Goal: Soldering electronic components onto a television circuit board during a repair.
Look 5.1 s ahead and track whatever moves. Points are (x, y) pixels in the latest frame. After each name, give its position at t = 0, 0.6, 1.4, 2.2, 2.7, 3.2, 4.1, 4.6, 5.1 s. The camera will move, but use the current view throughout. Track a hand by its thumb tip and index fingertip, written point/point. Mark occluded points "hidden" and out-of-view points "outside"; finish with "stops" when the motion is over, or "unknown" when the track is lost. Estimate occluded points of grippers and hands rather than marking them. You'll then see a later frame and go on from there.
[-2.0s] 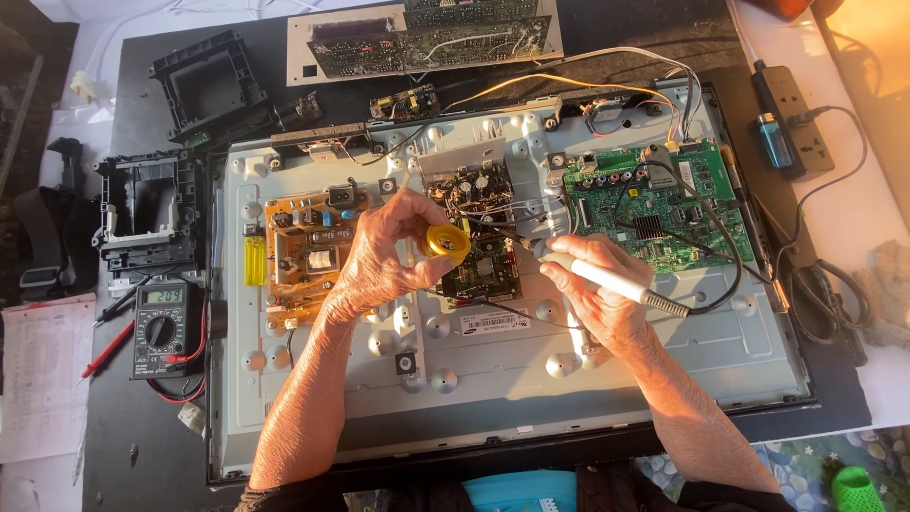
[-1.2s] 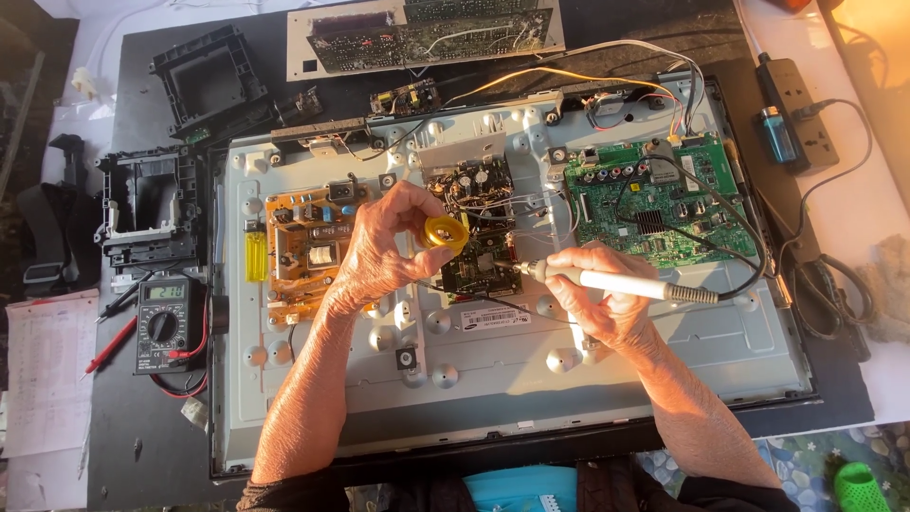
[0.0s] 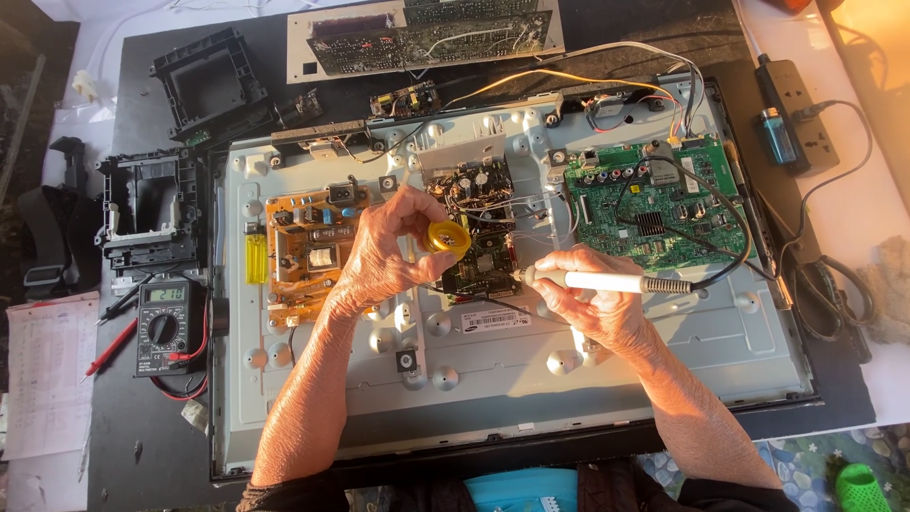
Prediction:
yellow solder spool: (448, 239) (447, 239) (446, 238) (440, 190) (445, 169) (446, 172) (427, 248) (436, 261) (438, 256)
white soldering iron: (590, 280) (588, 279) (585, 278) (585, 274) (589, 270) (592, 269) (610, 279) (641, 228) (649, 177)
left hand: (458, 256)/(444, 219) (458, 257)/(444, 220) (459, 258)/(442, 220) (442, 188)/(415, 148) (441, 167)/(419, 141) (439, 171)/(415, 137) (436, 268)/(423, 218) (443, 277)/(437, 237) (439, 264)/(437, 240)
right hand: (533, 282)/(539, 268) (533, 278)/(539, 264) (533, 280)/(539, 263) (535, 277)/(542, 259) (532, 272)/(536, 254) (530, 274)/(536, 254) (543, 273)/(546, 262) (604, 245)/(592, 255) (609, 206)/(599, 207)

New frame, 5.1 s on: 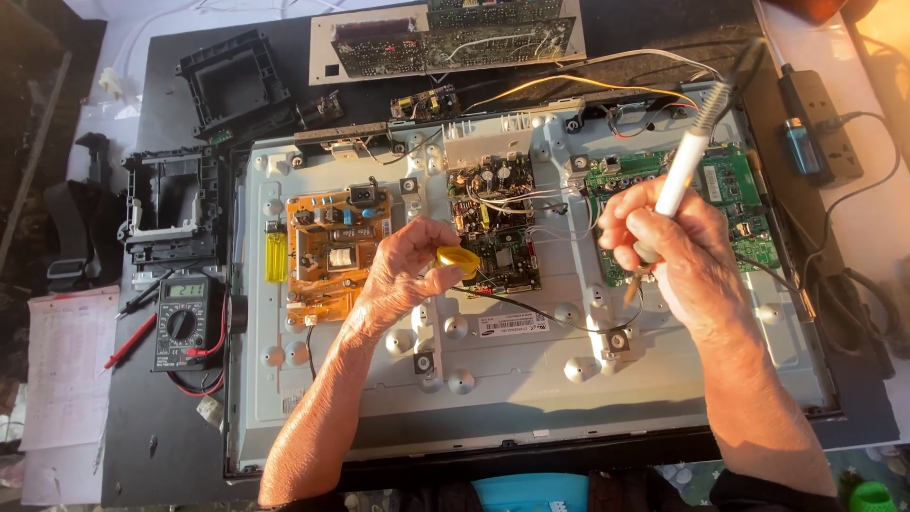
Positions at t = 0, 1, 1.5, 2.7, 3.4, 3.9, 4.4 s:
yellow solder spool: (456, 262) (469, 276) stops
white soldering iron: (674, 189) (526, 266) (526, 261) (481, 134) (484, 130) (530, 262) (530, 272)
left hand: (458, 270)/(455, 246) (480, 291)/(473, 258) (477, 290)/(470, 258) (465, 287)/(468, 260) (476, 290)/(468, 257) stops
right hand: (632, 217)/(622, 218) (524, 287)/(520, 237) (521, 283)/(515, 228) (490, 141)/(495, 137) (490, 141)/(492, 133) (539, 267)/(536, 262) (516, 290)/(525, 260)

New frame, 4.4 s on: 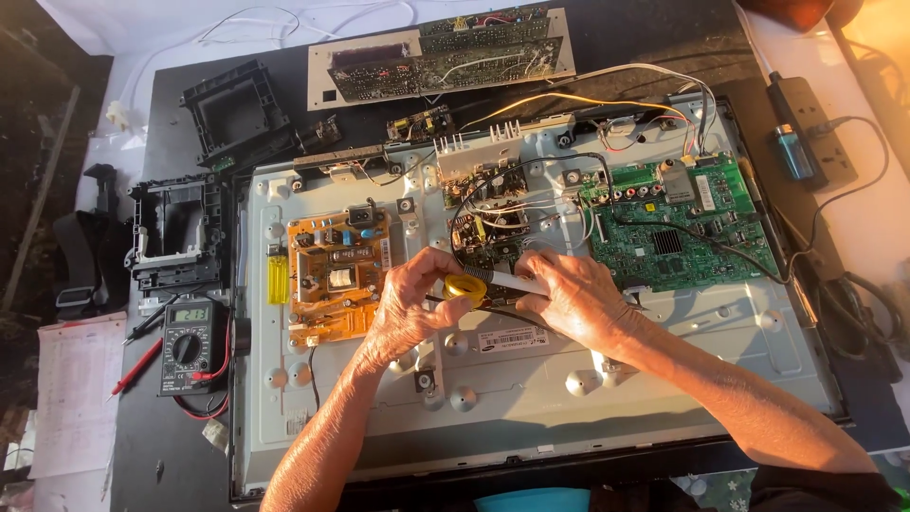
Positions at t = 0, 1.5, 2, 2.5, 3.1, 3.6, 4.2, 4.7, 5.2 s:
yellow solder spool: (464, 289) (451, 224) (435, 214) (434, 220) (406, 223) (403, 218) (402, 220) (408, 220) (425, 228)
white soldering iron: (529, 286) (528, 279) (526, 284) (551, 256) (501, 248) (540, 146) (472, 138) (468, 160) (534, 135)
left hand: (476, 304)/(463, 276) (445, 225)/(440, 213) (428, 214)/(427, 203) (430, 222)/(424, 206) (417, 232)/(394, 212) (403, 223)/(388, 200) (396, 233)/(390, 211) (403, 229)/(392, 204) (425, 235)/(415, 211)
right hand: (515, 304)/(524, 274) (516, 307)/(527, 280) (529, 298)/(525, 280) (540, 275)/(539, 260) (495, 262)/(487, 236) (529, 162)/(551, 165) (478, 158)/(484, 133) (474, 176)/(469, 148) (509, 131)/(517, 132)

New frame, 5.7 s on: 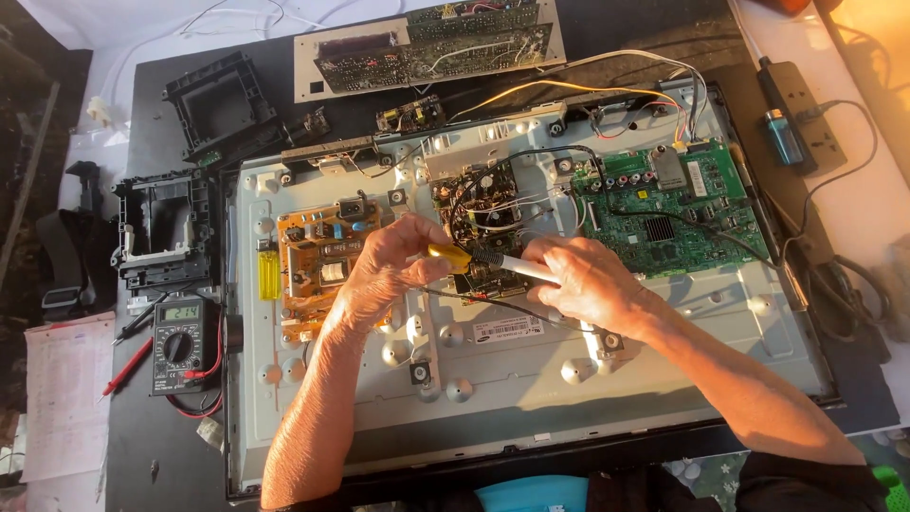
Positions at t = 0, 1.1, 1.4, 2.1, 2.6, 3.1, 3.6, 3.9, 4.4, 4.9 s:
yellow solder spool: (449, 257) (443, 244) (494, 252) (601, 266) (592, 255) (597, 260) (589, 251) stops
white soldering iron: (537, 270) (709, 257) (813, 312) (830, 276) (739, 322) (734, 327) (734, 325) (728, 323) stops
left hand: (457, 270)/(451, 241) (437, 250)/(433, 230) (495, 267)/(480, 236) (613, 285)/(586, 257) (618, 270)/(585, 243) (616, 277)/(576, 239) (606, 263)/(562, 234) (610, 268)/(569, 236) stops
right hand: (543, 294)/(531, 274) (663, 239)/(661, 258) (742, 238)/(738, 223) (762, 260)/(757, 243) (674, 299)/(680, 273) (669, 296)/(674, 276) (671, 297)/(674, 278) (668, 297)/(671, 278) (667, 292)/(670, 276) (664, 290)/(669, 273)

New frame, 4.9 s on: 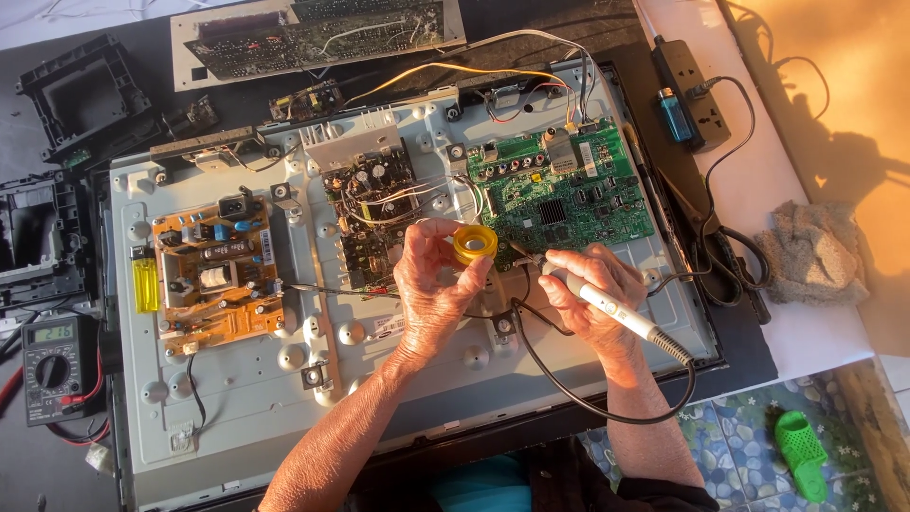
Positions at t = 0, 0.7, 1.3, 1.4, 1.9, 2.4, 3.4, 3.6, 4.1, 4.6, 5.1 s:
yellow solder spool: (473, 243) (471, 245) (469, 246) (470, 246) (470, 245) (471, 246) (509, 210) (508, 209) stops
left hand: (493, 259)/(456, 228) (492, 257)/(456, 228) (490, 257)/(452, 229) (489, 257)/(453, 230) (491, 257)/(454, 229) (491, 258)/(454, 230) (527, 220)/(492, 194) (526, 222)/(491, 196) (517, 222)/(482, 195) stops
right hand: (542, 274)/(549, 257) (542, 273)/(549, 255) (544, 275)/(549, 257) (543, 275)/(549, 258) (543, 276)/(550, 257) (543, 277)/(550, 258) (564, 252)/(573, 236) (560, 251)/(566, 236) (557, 266)/(564, 247) stops

